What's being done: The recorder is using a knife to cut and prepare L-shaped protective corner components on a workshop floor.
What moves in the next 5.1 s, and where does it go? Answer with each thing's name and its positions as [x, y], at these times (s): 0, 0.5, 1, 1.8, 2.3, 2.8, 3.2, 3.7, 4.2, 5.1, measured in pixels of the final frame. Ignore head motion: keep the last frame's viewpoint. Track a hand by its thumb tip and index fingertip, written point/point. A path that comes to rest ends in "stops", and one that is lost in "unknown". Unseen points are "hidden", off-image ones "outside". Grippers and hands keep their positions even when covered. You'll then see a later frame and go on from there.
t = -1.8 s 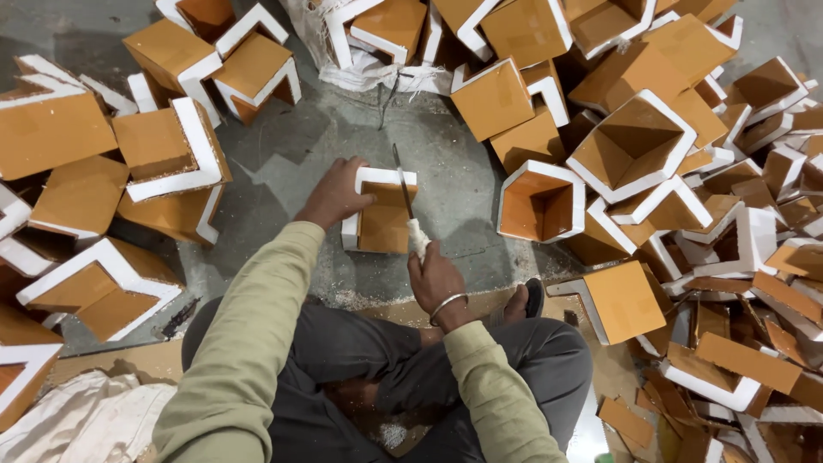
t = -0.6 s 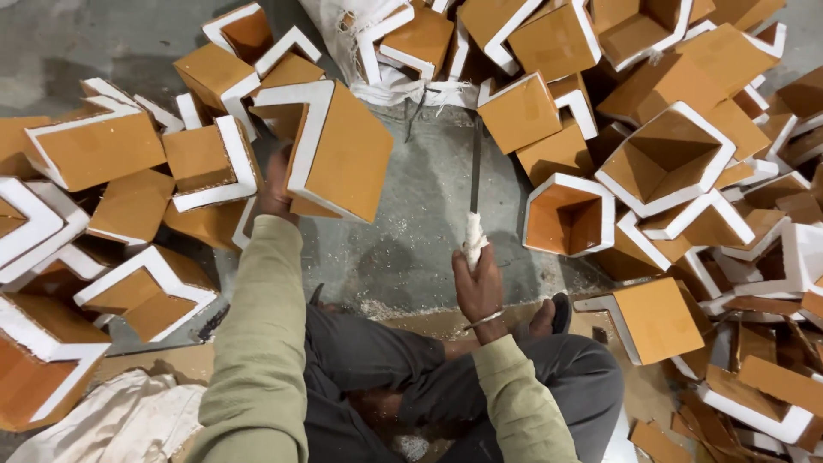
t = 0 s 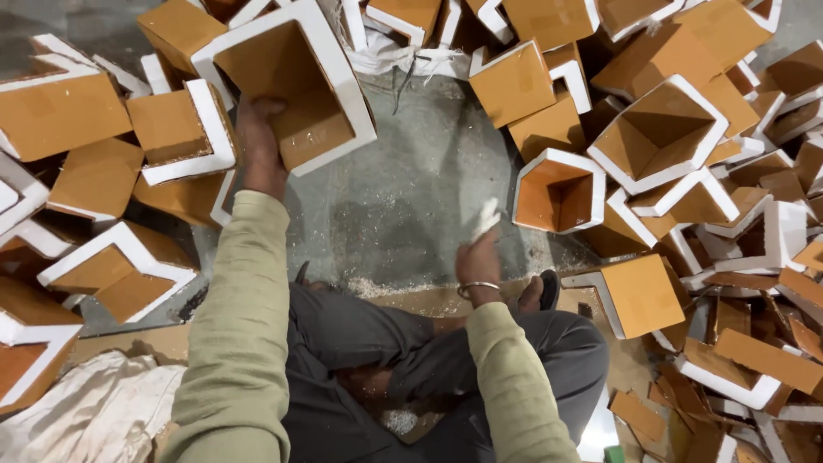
knife with white wrapped handle: [489, 212] [434, 240] [543, 144] [492, 160] [424, 188] [425, 191] [426, 189] [424, 190] [421, 177] [427, 200]
brown cardboard and foam corner protector: [291, 87] [296, 92] [285, 108] [383, 157] [404, 176] [405, 179] stops
left hand: [271, 99]/[272, 86] [258, 96]/[263, 75] [209, 85]/[230, 86] [363, 147]/[350, 124] [388, 161]/[382, 142] [399, 164]/[392, 138] [401, 165]/[386, 148] [397, 164]/[397, 142] [399, 164]/[396, 146] [398, 167]/[398, 149]
right hand: [468, 236]/[492, 221] [451, 274]/[455, 259] [510, 186]/[509, 190] [477, 202]/[473, 202] [426, 221]/[440, 221] [427, 224]/[440, 224] [429, 232]/[444, 226] [428, 234]/[444, 233] [423, 224]/[443, 211] [430, 244]/[446, 236]

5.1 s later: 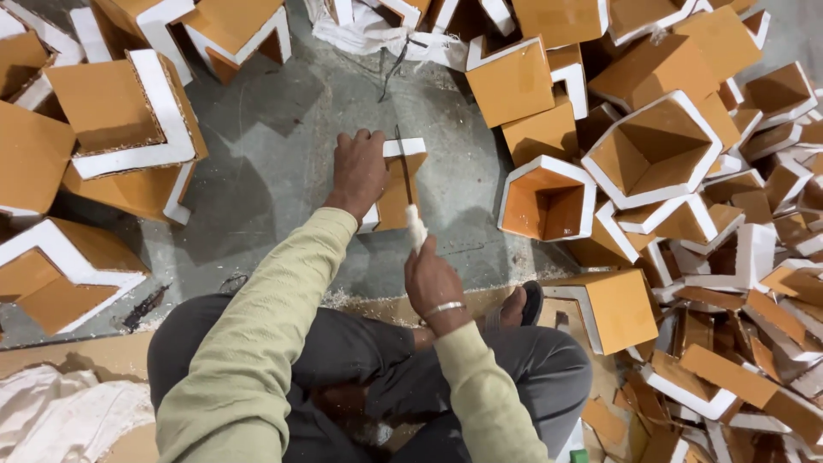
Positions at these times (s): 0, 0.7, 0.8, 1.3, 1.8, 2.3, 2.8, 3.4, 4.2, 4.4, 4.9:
knife with white wrapped handle: [411, 206] [406, 173] [413, 203] [414, 207] [413, 212] [411, 207] [409, 207] [410, 223] [411, 230] [412, 236] [413, 243]
brown cardboard and foam corner protector: [391, 184] [393, 184] [394, 184] [396, 183] [399, 182] [399, 184] [401, 188] [401, 188] [400, 187] [397, 185] [399, 169]
left hand: [380, 165]/[381, 145] [384, 169]/[385, 147] [383, 169]/[385, 144] [383, 163]/[387, 144] [387, 164]/[390, 142] [386, 167]/[389, 145] [388, 170]/[391, 146] [389, 170]/[394, 147] [386, 164]/[386, 150] [383, 158]/[382, 146] [387, 146]/[374, 127]
right hand: [413, 255]/[429, 245] [410, 219]/[423, 213] [414, 249]/[431, 238] [420, 249]/[432, 242] [416, 256]/[431, 242] [415, 247]/[426, 244] [412, 250]/[424, 241] [412, 265]/[425, 261] [413, 273]/[425, 270] [415, 279]/[429, 277] [414, 288]/[430, 284]

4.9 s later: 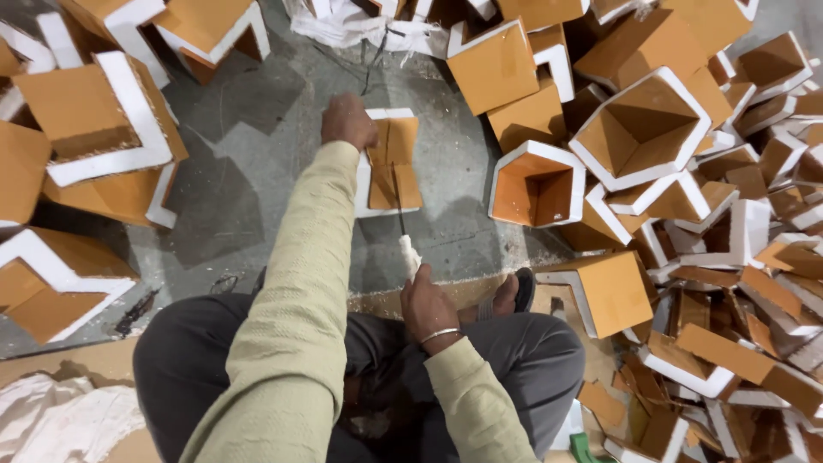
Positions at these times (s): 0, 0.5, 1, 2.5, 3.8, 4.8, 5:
knife with white wrapped handle: [404, 237] [415, 237] [405, 199] [407, 214] [402, 222] [417, 251] [421, 249]
brown cardboard and foam corner protector: [387, 162] [384, 175] [369, 163] [376, 149] [375, 148] [379, 194] [383, 192]
left hand: [375, 138]/[361, 119] [379, 127]/[361, 101] [376, 191]/[376, 162] [380, 171]/[381, 162] [377, 171]/[380, 161] [429, 200]/[392, 160] [440, 183]/[398, 161]
right hand: [406, 282]/[422, 278] [422, 289]/[439, 281] [412, 250]/[428, 244] [415, 261]/[429, 250] [409, 265]/[421, 259] [430, 301]/[446, 294] [432, 295]/[447, 287]

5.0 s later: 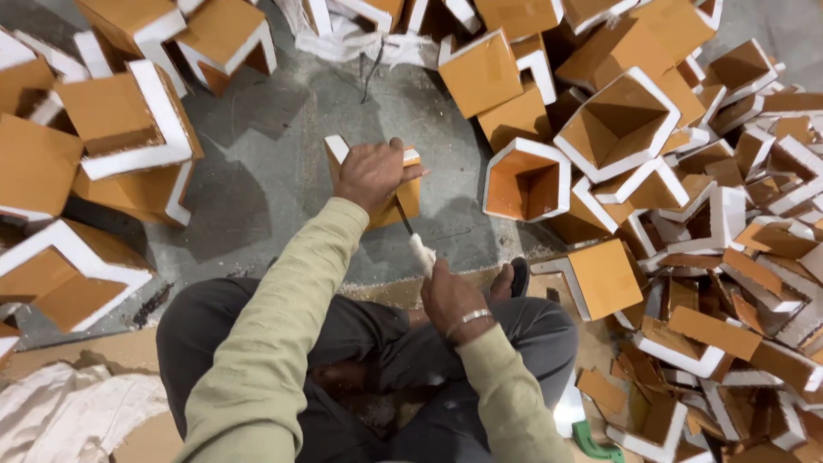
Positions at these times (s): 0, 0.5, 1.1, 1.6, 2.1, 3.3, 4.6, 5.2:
knife with white wrapped handle: [414, 235] [414, 245] [402, 221] [399, 215] [407, 232] [385, 263] [371, 254] hidden
brown cardboard and foam corner protector: [377, 183] [376, 178] [374, 171] [372, 166] [371, 163] [567, 160] outside hidden
left hand: [428, 172]/[390, 155] [425, 159]/[390, 149] [419, 151]/[385, 146] [415, 138]/[378, 141] [406, 129]/[368, 130] [617, 129]/[593, 77] outside [511, 211]/[517, 191]
right hand: [426, 277]/[440, 270] [426, 290]/[439, 282] [418, 263]/[428, 258] [414, 257]/[426, 252] [420, 275]/[434, 266] [402, 286]/[404, 280] [400, 284]/[408, 277] [385, 281]/[387, 279]

